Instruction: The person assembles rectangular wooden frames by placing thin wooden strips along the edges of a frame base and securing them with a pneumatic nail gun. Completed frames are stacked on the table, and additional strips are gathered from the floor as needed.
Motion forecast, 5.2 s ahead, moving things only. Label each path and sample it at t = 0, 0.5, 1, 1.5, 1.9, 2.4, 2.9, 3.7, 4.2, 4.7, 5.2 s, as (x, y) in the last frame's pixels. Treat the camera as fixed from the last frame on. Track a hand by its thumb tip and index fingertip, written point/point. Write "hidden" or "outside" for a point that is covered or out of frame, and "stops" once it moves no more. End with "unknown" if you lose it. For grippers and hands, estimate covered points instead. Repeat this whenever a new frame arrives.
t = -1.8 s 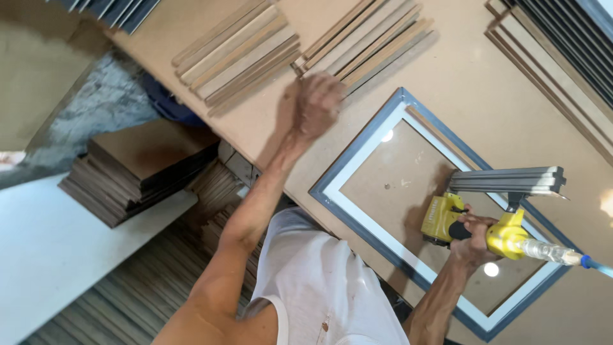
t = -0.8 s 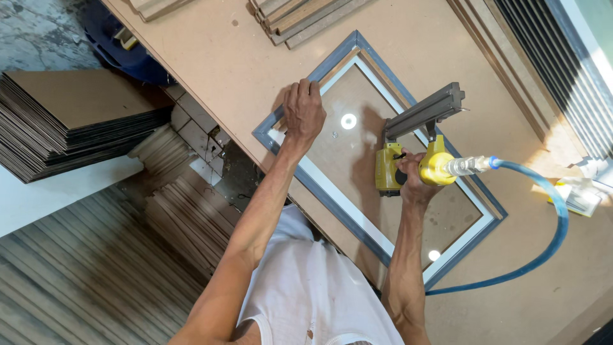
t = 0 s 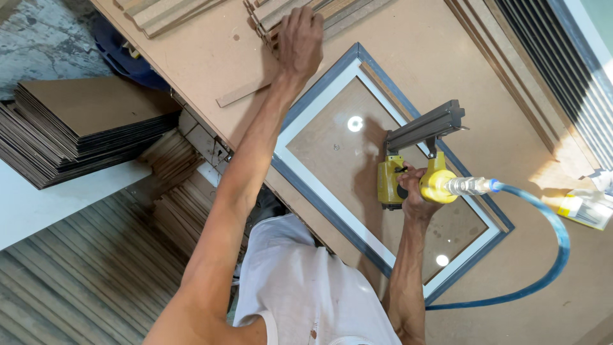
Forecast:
yellow pneumatic nail gun: (418, 167) (417, 167) (420, 165) (423, 140) (402, 102) (404, 106) (359, 136) (393, 181) outside outside outside
gray glazed frame with white border: (385, 177) (385, 177) (385, 177) (385, 177) (385, 177) (385, 177) (385, 177) (379, 177) (454, 137) (508, 260) (400, 223)
short wooden strip: (321, 14) (327, 13) (322, 100) (327, 97) (330, 100) (332, 101) (327, 103) (328, 95) (440, 200) outside (460, 302)
left hand: (310, 23)/(318, 15) (314, 30)/(319, 11) (304, 120)/(308, 107) (323, 104)/(324, 92) (327, 113)/(327, 97) (327, 116)/(329, 100) (302, 138)/(302, 127) (291, 125)/(290, 108) (445, 54)/outside outside/(607, 315) (544, 164)/(557, 161)
right hand: (413, 177)/(420, 173) (411, 174)/(418, 171) (414, 175)/(422, 171) (423, 156)/(429, 150) (407, 123)/(409, 121) (411, 130)/(413, 128) (372, 157)/(369, 154) (396, 203)/(400, 199) outside outside outside

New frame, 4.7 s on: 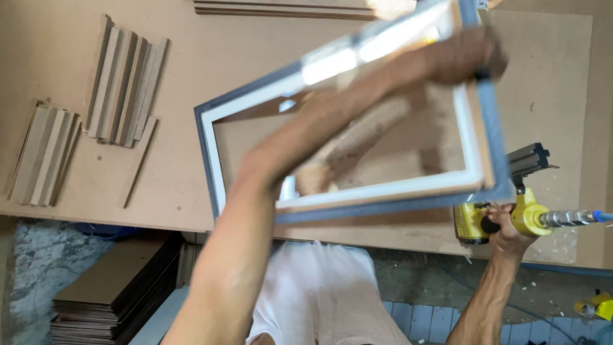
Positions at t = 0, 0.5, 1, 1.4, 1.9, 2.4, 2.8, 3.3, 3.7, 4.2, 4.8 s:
yellow pneumatic nail gun: (508, 206) (510, 214) (506, 221) (494, 220) (502, 214) (504, 219) (443, 186) (433, 179) (407, 177) (375, 171) (322, 162)
gray glazed frame with white border: (350, 129) (302, 171) stops
short wooden strip: (485, 125) (421, 176) stops
long wooden strip: hidden (302, 18) (295, 44) (294, 97) (315, 126) (315, 126) (311, 128) (308, 129) (304, 128) (297, 127) (280, 116)
left hand: (489, 85)/(485, 90) (357, 35)/(363, 24) (293, 42)/(297, 34) (278, 101)/(281, 93) (309, 129)/(313, 123) (313, 133)/(316, 125) (354, 137)/(359, 132) (354, 139)/(359, 136) (352, 138)/(358, 134) (322, 137)/(331, 133) (274, 128)/(277, 124)
right hand: (501, 208)/(509, 210) (508, 221)/(516, 223) (508, 226)/(520, 227) (495, 222)/(502, 222) (500, 219)/(510, 218) (498, 227)/(510, 225) (436, 202)/(440, 200) (428, 196)/(430, 197) (404, 198)/(406, 197) (372, 189)/(375, 184) (317, 180)/(320, 173)

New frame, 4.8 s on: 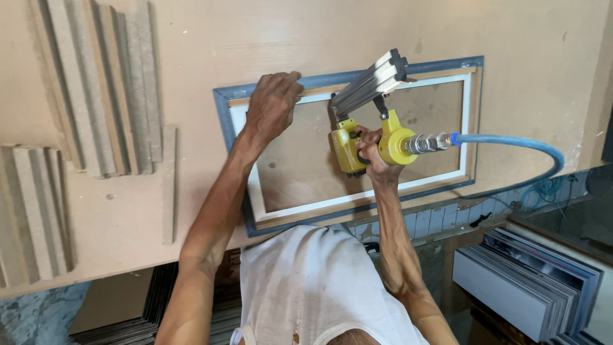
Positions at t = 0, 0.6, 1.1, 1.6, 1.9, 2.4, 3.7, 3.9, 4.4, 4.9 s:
yellow pneumatic nail gun: (371, 127) (356, 133) (385, 115) (366, 91) (349, 89) (346, 89) (318, 77) (295, 80) (291, 88) (291, 88)
short wooden strip: (169, 184) (169, 184) (169, 184) (172, 171) (171, 167) (165, 167) (236, 151) (235, 147) (239, 146) (243, 144)
left hand: (298, 94)/(302, 88) (289, 96)/(302, 90) (253, 111)/(254, 93) (182, 181)/(172, 175) (174, 176)/(174, 171) (167, 161)/(163, 160) (239, 144)/(233, 136) (245, 143)/(238, 136) (252, 148)/(240, 139) (253, 147)/(241, 138)
right hand: (367, 147)/(373, 140) (352, 152)/(357, 147) (383, 128)/(386, 127) (373, 98)/(374, 92) (351, 92)/(355, 87) (351, 92)/(354, 88) (332, 85)/(334, 83) (318, 86)/(316, 86) (318, 94)/(316, 96) (316, 91)/(315, 94)

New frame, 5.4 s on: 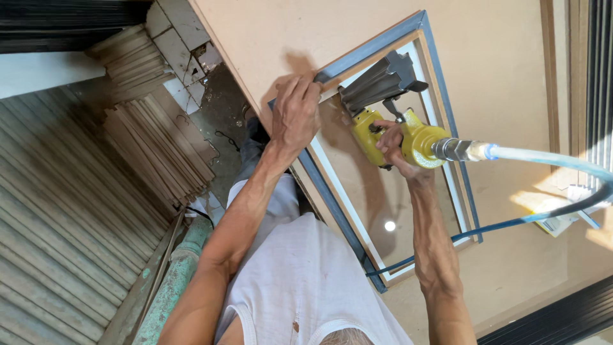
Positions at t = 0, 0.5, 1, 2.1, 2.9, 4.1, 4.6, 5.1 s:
yellow pneumatic nail gun: (391, 121) (387, 118) (412, 189) (416, 297) stops
gray glazed frame with white border: (378, 158) (378, 158) (377, 153) (391, 157) hidden hidden hidden hidden
gray glazed frame with white border: outside outside outside outside outside outside outside (582, 42)
short wooden strip: (354, 75) (354, 75) (364, 60) (399, 55) hidden hidden hidden hidden
short wooden strip: (410, 272) (410, 272) (452, 260) (476, 319) hidden hidden hidden hidden
left hand: (314, 97)/(320, 87) (313, 94)/(317, 84) (313, 85)/(318, 71) (362, 64)/(376, 36) unknown
right hand: (390, 144)/(393, 145) (388, 142)/(389, 147) (407, 207)/(416, 203) (330, 250)/(332, 247) unknown

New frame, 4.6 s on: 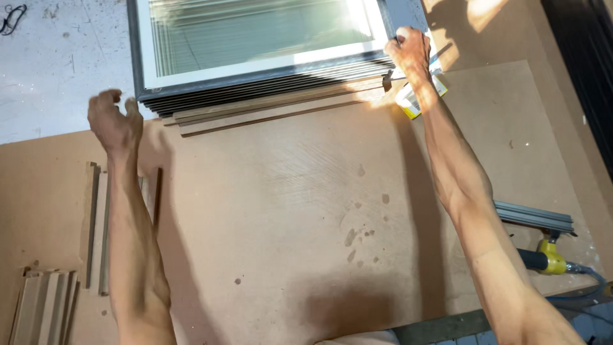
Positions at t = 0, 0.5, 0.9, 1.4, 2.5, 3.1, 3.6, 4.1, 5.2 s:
yellow pneumatic nail gun: (536, 244) (536, 244) (536, 244) (536, 244) (504, 225) (506, 225) (514, 226) (508, 232) (430, 223)
gray glazed frame with white border: (263, 29) (256, 69) (293, 239) (306, 257) stops
long wooden strip: (283, 114) (283, 114) (283, 114) (283, 114) (297, 210) (294, 206) (304, 205) (304, 209) (295, 214)
left hand: (129, 100)/(120, 94) (131, 90)/(125, 95) (184, 284)/(177, 289) (240, 193)/(234, 184) (285, 210)/(289, 201) (284, 208)/(293, 199) (324, 197)/(331, 192) (337, 202)/(341, 195) (341, 203)/(345, 197)
right hand: (388, 38)/(391, 36) (388, 67)/(393, 73) (419, 236)/(428, 232) (529, 261)/(528, 258) (504, 223)/(521, 221) (512, 222)/(527, 218) (513, 225)/(533, 220) (509, 233)/(523, 229) (434, 235)/(439, 230)

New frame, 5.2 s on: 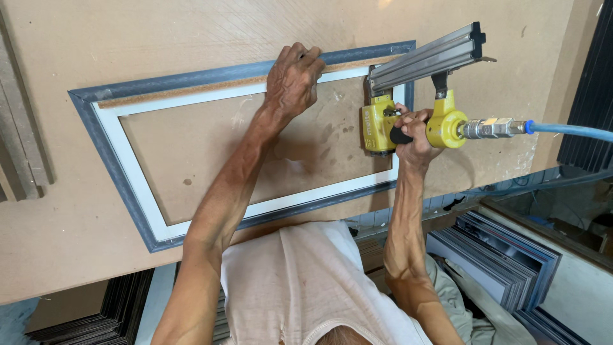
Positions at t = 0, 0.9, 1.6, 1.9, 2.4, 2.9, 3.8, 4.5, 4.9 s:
yellow pneumatic nail gun: (414, 107) (361, 113) (281, 121) (262, 125) (275, 130) (325, 95) (283, 84) (289, 86) (285, 84)
short wooden strip: hidden hidden hidden (63, 89) (63, 89) (29, 43) (0, 74) (66, 109) (79, 102)
left hand: (313, 72)/(319, 65) (279, 72)/(285, 68) (189, 79)/(194, 76) (194, 80)/(203, 79) (199, 81)/(215, 77) (72, 90)/(70, 77) (31, 116)/(8, 107) (71, 145)/(60, 140) (84, 117)/(78, 121)
right hand: (414, 122)/(421, 116) (359, 129)/(366, 122) (280, 135)/(280, 132) (264, 142)/(267, 139) (280, 149)/(283, 144) (330, 108)/(335, 95) (282, 90)/(288, 84) (291, 96)/(294, 87) (288, 96)/(291, 86)

